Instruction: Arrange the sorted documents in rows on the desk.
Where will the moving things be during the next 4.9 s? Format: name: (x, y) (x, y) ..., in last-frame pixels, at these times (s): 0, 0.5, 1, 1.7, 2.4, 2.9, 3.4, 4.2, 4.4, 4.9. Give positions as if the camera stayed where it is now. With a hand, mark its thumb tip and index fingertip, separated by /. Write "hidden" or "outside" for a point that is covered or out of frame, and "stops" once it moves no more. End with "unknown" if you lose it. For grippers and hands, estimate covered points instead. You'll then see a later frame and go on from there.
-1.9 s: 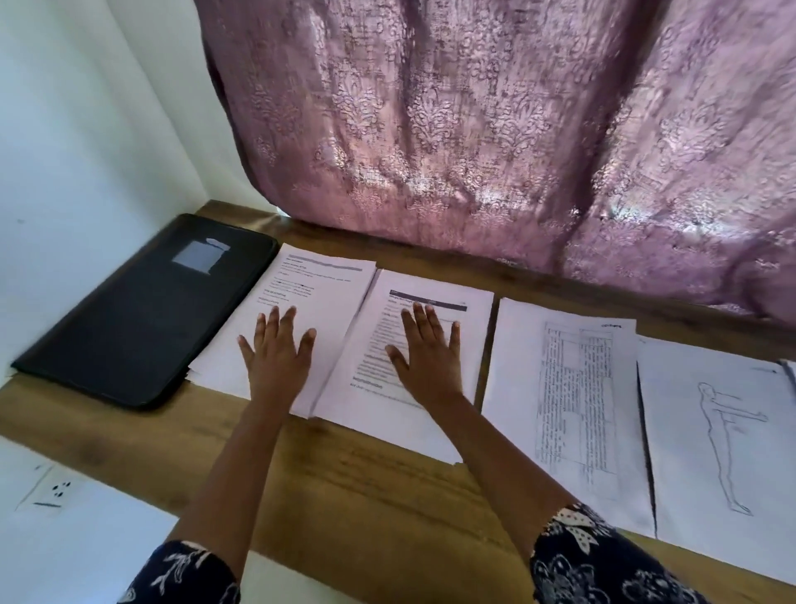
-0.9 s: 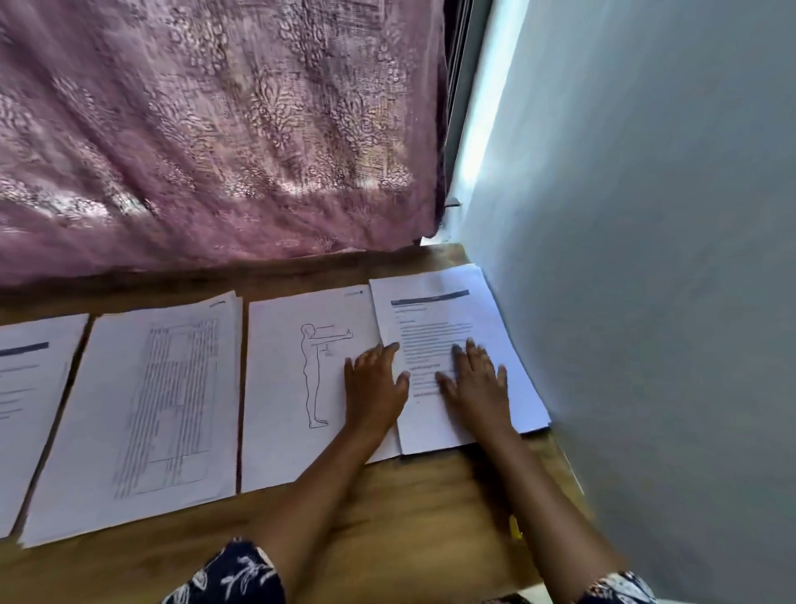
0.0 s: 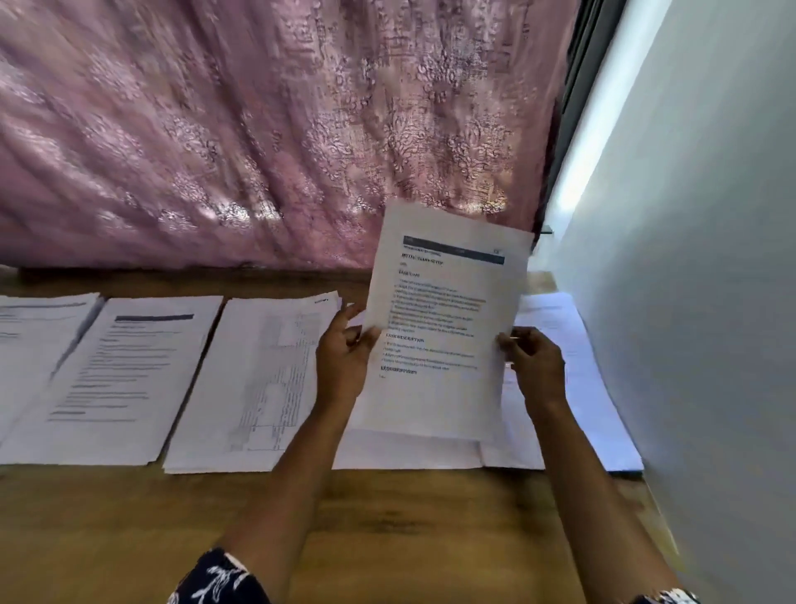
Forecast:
text sheet with dark header bar: (440, 324) (125, 357) (115, 375) (130, 374) stops
text sheet with light header bar: (572, 380) (572, 380) (572, 380) (572, 380) (572, 380) (557, 379) (544, 361) (168, 347) (63, 369) (28, 381)
left hand: (379, 326)/(365, 304) (56, 344)/(52, 350) (59, 367)/(32, 347) (135, 375)/(133, 346) (387, 395)/(392, 369) (389, 396)/(393, 367) (427, 355)/(426, 343) (76, 323)/(66, 311) outside outside
right hand: (501, 336)/(503, 330) (198, 356)/(203, 359) (169, 347)/(194, 340) (197, 358)/(212, 338) (475, 395)/(480, 396) (482, 372)/(488, 387) (483, 352)/(484, 360) (177, 334)/(182, 332) (67, 349)/(66, 346) (30, 348)/(66, 316)

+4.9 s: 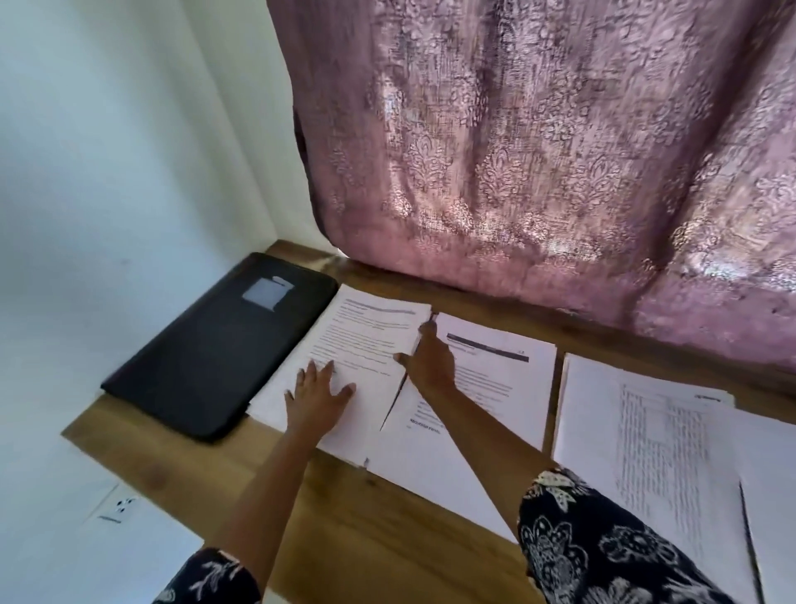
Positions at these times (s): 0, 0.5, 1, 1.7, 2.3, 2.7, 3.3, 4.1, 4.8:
left hand: (349, 381)/(327, 359) (366, 373)/(343, 351) outside/(782, 504) outside outside/(762, 476) outside/(755, 465) (789, 530)/(754, 485) outside (790, 495)/(781, 454)
right hand: (395, 357)/(419, 332) (413, 383)/(421, 347) outside outside outside outside outside outside outside

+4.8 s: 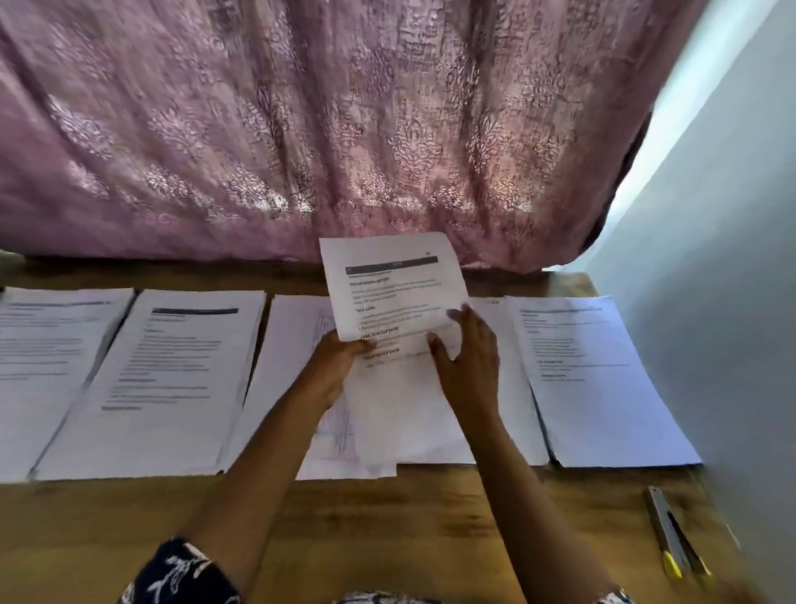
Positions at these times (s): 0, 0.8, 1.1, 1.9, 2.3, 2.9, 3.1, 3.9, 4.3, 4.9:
text sheet with dark header bar: (400, 342) (175, 378) stops
text sheet with light header bar: (595, 376) (595, 376) (595, 376) (595, 376) (598, 378) (601, 381) (607, 370) (287, 354) (14, 366) outside
left hand: (381, 346)/(379, 320) (127, 351)/(88, 322) (150, 348)/(123, 324) (503, 401)/(497, 363) (495, 402)/(479, 374) (498, 402)/(482, 372) (504, 392)/(485, 365) (235, 328)/(243, 309) outside (21, 412)/outside
right hand: (427, 336)/(448, 312) (218, 350)/(238, 352) (246, 341)/(265, 351) (539, 387)/(551, 386) (559, 391)/(558, 399) (553, 379)/(548, 384) (563, 362)/(573, 373) (352, 330)/(362, 330) (128, 344)/(133, 346) (72, 360)/(91, 325)

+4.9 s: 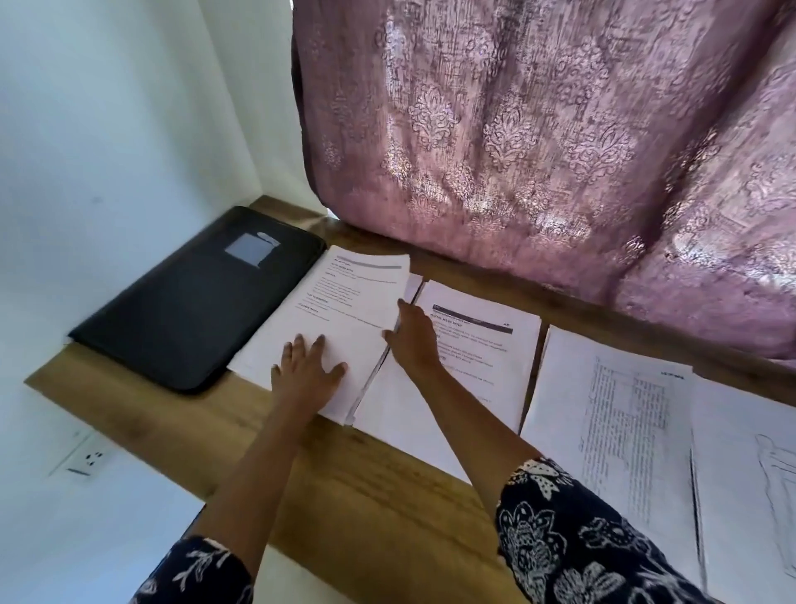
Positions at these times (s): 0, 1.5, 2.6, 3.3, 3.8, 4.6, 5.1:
text sheet with light header bar: (330, 326) hidden (794, 447) stops
sheet with human figure drawing: hidden outside (785, 520) (734, 481) stops
text sheet with light header bar: hidden hidden outside outside outside outside (681, 418)
left hand: (341, 360)/(317, 333) outside (738, 499)/(703, 454) (772, 533)/(715, 460) outside/(785, 505) outside (562, 345)/(556, 327)
right hand: (386, 331)/(400, 304) outside outside outside outside outside (671, 409)/(687, 420)

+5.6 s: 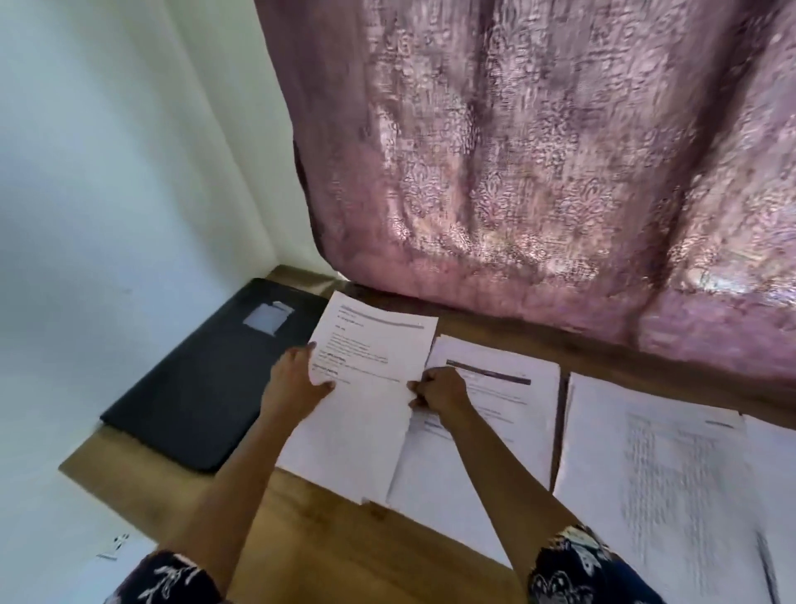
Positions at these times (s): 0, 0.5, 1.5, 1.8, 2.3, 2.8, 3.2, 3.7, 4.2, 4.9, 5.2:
text sheet with light header bar: (361, 392) (347, 398) (329, 386) stops
text sheet with dark header bar: outside outside outside outside outside outside outside (657, 480) (481, 436) (470, 441) (487, 450)
left hand: (335, 377)/(314, 342) (347, 423)/(331, 382) outside outside outside outside outside (654, 451)/(662, 429) (441, 397)/(435, 383) (475, 459)/(454, 416) (603, 483)/(588, 441)
right hand: (415, 391)/(418, 389) (376, 414)/(386, 391) outside outside outside outside outside outside (561, 447)/(574, 449) (548, 443)/(560, 422) (686, 510)/(689, 495)

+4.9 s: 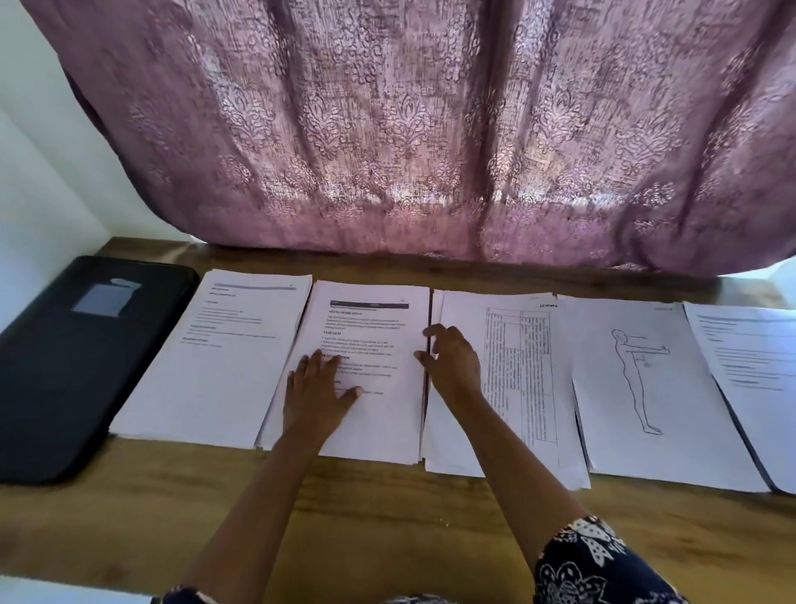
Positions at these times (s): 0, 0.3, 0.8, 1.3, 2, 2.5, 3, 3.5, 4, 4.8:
text sheet with light header bar: (752, 386) (752, 386) (752, 386) (752, 392) (530, 350) (307, 337) (235, 357) (240, 342) (240, 342) hidden
left hand: (359, 381)/(335, 349) (460, 367)/(447, 338) (683, 425)/(675, 386) (707, 429)/(669, 387) (539, 334)/(537, 313) (243, 319)/(229, 308) (238, 362)/(212, 338) (284, 362)/(263, 333) (631, 389)/(626, 358) (697, 407)/(661, 372)
right hand: (417, 349)/(426, 329) (520, 370)/(522, 359) (744, 408)/(756, 403) (760, 392)/(772, 407) (634, 339)/(655, 321) (361, 332)/(364, 328) (277, 341)/(280, 340) (328, 352)/(333, 358) (703, 385)/(706, 380) (786, 395)/(793, 424)

